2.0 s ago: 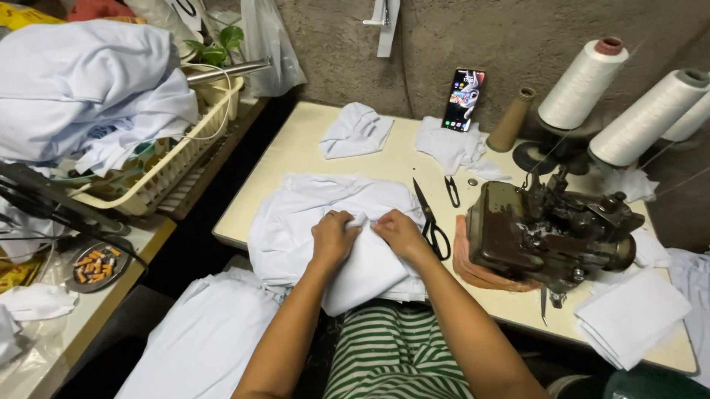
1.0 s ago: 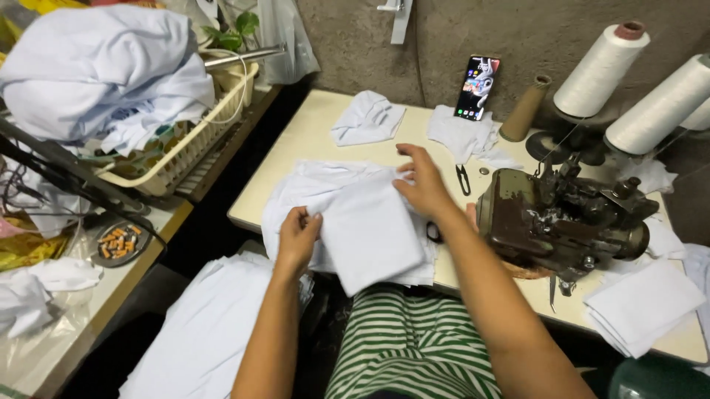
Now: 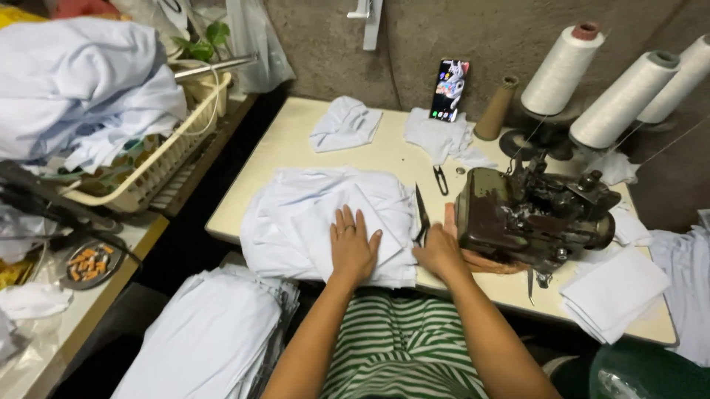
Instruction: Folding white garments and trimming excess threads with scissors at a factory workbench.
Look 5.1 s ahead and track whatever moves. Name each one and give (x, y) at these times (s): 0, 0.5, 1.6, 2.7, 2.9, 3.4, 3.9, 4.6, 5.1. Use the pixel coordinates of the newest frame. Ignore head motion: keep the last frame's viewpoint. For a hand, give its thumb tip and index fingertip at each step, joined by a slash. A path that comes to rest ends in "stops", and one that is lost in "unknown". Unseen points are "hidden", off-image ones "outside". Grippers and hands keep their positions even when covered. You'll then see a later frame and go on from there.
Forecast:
large black tailor's scissors: (424, 222) (446, 313) (420, 288) (418, 282) (416, 284) (405, 287) (409, 297) (410, 291) (408, 286)
folded white fabric piece: (344, 231) (347, 232) (345, 234) (342, 234) (343, 235) (348, 243) (348, 244) (351, 250) (356, 253)
left hand: (381, 230)/(359, 212) (386, 256)/(383, 250) (377, 250)/(379, 248) (366, 259)/(371, 227) (365, 267)/(372, 231) (362, 280)/(370, 241) (367, 276)/(365, 239) (373, 285)/(366, 248) (377, 292)/(370, 254)
right hand: (413, 249)/(434, 230) (476, 328)/(452, 358) (436, 279)/(414, 321) (452, 271)/(420, 313) (440, 277)/(423, 315) (437, 281)/(408, 322) (441, 294)/(414, 336) (432, 290)/(416, 324) (434, 284)/(407, 318)

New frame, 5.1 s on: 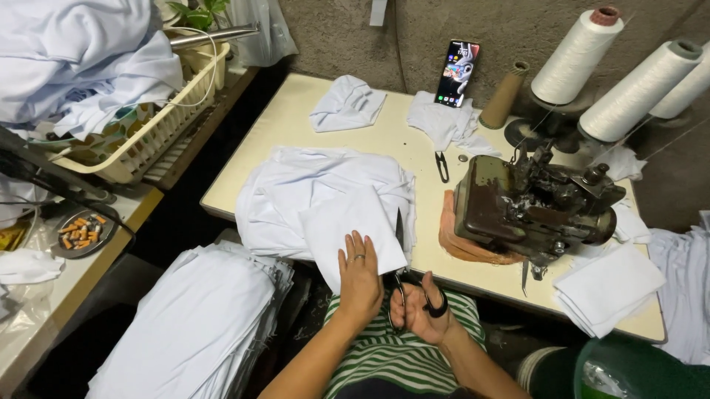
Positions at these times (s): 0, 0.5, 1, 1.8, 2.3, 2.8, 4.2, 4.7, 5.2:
large black tailor's scissors: (403, 273) (404, 265) (404, 270) (405, 259) (407, 250) (421, 185) stops
folded white fabric piece: (353, 237) (354, 243) (355, 245) (357, 249) (357, 251) (353, 246) (341, 198) (345, 194) (361, 257)
left hand: (372, 276)/(367, 238) (374, 282)/(370, 245) (374, 285)/(369, 247) (376, 292)/(373, 257) (368, 294)/(371, 260) (338, 248)/(354, 250) (362, 226)/(362, 227) (318, 219)/(322, 203) (319, 265)/(330, 255)
right hand: (430, 272)/(400, 304) (429, 266)/(400, 298) (433, 270)/(401, 306) (430, 262)/(389, 283) (405, 254)/(409, 277) (393, 260)/(386, 217) (396, 239)/(393, 220) (372, 186)/(365, 181) (402, 254)/(395, 249)

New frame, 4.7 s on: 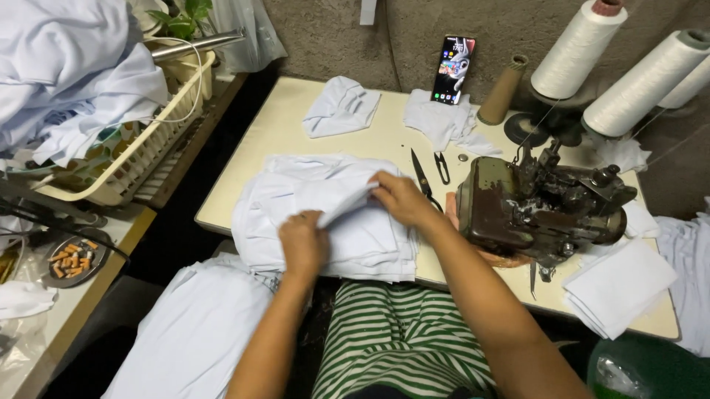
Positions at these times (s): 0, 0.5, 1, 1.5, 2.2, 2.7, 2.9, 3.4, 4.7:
large black tailor's scissors: (425, 187) (425, 187) (425, 187) (425, 187) (425, 187) (431, 220) (438, 269) (443, 334) (419, 338)
folded white fabric piece: (346, 204) (367, 269) (357, 238) (354, 239) (365, 229) (368, 227) (353, 251) (348, 238) (345, 238)
left hand: (320, 231)/(323, 214) (324, 279)/(334, 268) (315, 234)/(317, 253) (308, 235)/(315, 250) (353, 231)/(349, 212) (352, 233)/(352, 223) (353, 232)/(355, 193) (342, 248)/(332, 206) (350, 266)/(320, 213)
right hand: (375, 195)/(367, 190) (409, 263)/(402, 259) (392, 214)/(398, 225) (392, 214)/(398, 222) (418, 214)/(424, 206) (423, 252)/(439, 234) (432, 275)/(431, 276) (501, 353)/(444, 373) (446, 357)/(434, 367)

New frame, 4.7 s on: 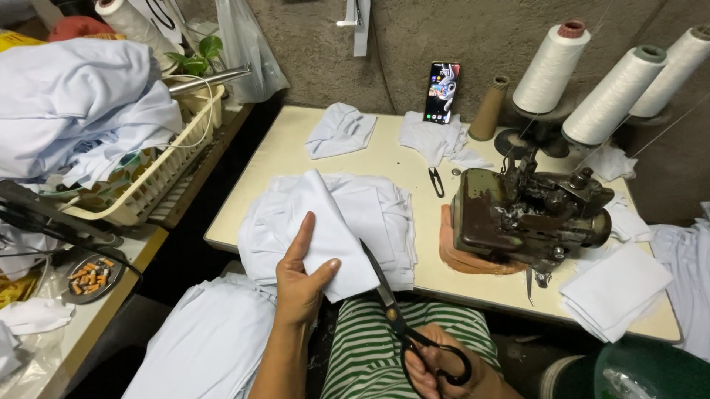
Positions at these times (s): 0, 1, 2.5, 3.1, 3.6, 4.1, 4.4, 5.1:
large black tailor's scissors: (395, 318) (414, 304) (422, 298) (422, 308) (425, 305) (428, 308) (429, 297) (419, 209)
folded white fabric piece: (333, 238) (363, 248) (374, 264) (370, 269) (382, 279) (386, 289) (395, 294) (377, 279)
left hand: (338, 263)/(310, 218) (368, 271)/(332, 223) (381, 298)/(338, 246) (363, 277)/(345, 238) (381, 284)/(356, 245) (384, 294)/(358, 252) (392, 294)/(370, 254) (370, 301)/(380, 275)
right hand: (431, 349)/(422, 362) (473, 350)/(420, 364) (486, 342)/(421, 355) (490, 360)/(422, 365) (442, 340)/(438, 336) (481, 355)/(419, 342) (443, 332)/(449, 360) (403, 227)/(407, 229)

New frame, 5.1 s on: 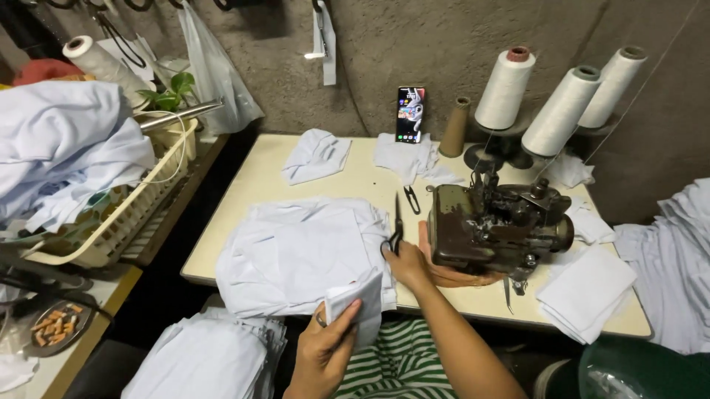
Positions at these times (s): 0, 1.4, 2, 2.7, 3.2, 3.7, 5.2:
large black tailor's scissors: (397, 229) (397, 229) (397, 229) (397, 229) (397, 229) (397, 229) (416, 320)
folded white fabric piece: (355, 307) (596, 284) (589, 289) stops
folded white fabric piece: (319, 246) (319, 246) (319, 246) (324, 260) (330, 266) (333, 266) (305, 260)
left hand: (352, 329)/(359, 302) (402, 328)/(397, 300) (351, 296)/(346, 278) (302, 303)/(313, 271) (300, 283)/(303, 288) (299, 273)/(299, 287) (291, 251)/(268, 220)
right hand: (383, 249)/(387, 250) (593, 292)/(633, 293) (387, 277)/(388, 264) (372, 264)/(360, 250) (362, 256)/(369, 255) (359, 248)/(368, 252) (431, 340)/(425, 360)

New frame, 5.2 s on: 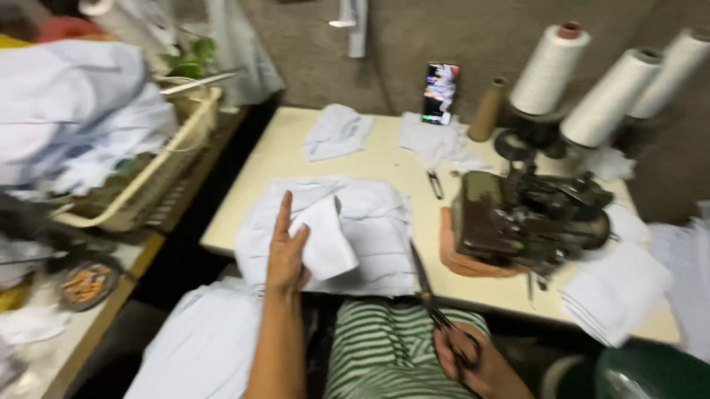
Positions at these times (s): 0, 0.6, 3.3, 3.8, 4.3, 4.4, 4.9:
large black tailor's scissors: (432, 305) (391, 323) hidden hidden (440, 321) (436, 322) (432, 316)
folded white fabric piece: (324, 238) (308, 234) (366, 245) (362, 248) (369, 253) stops
left hand: (310, 228)/(288, 196) (303, 241)/(277, 206) (369, 283)/(331, 213) (365, 288)/(320, 218) (372, 291)/(327, 222) stops
right hand: (446, 326)/(437, 344) (451, 349)/(411, 371) unknown

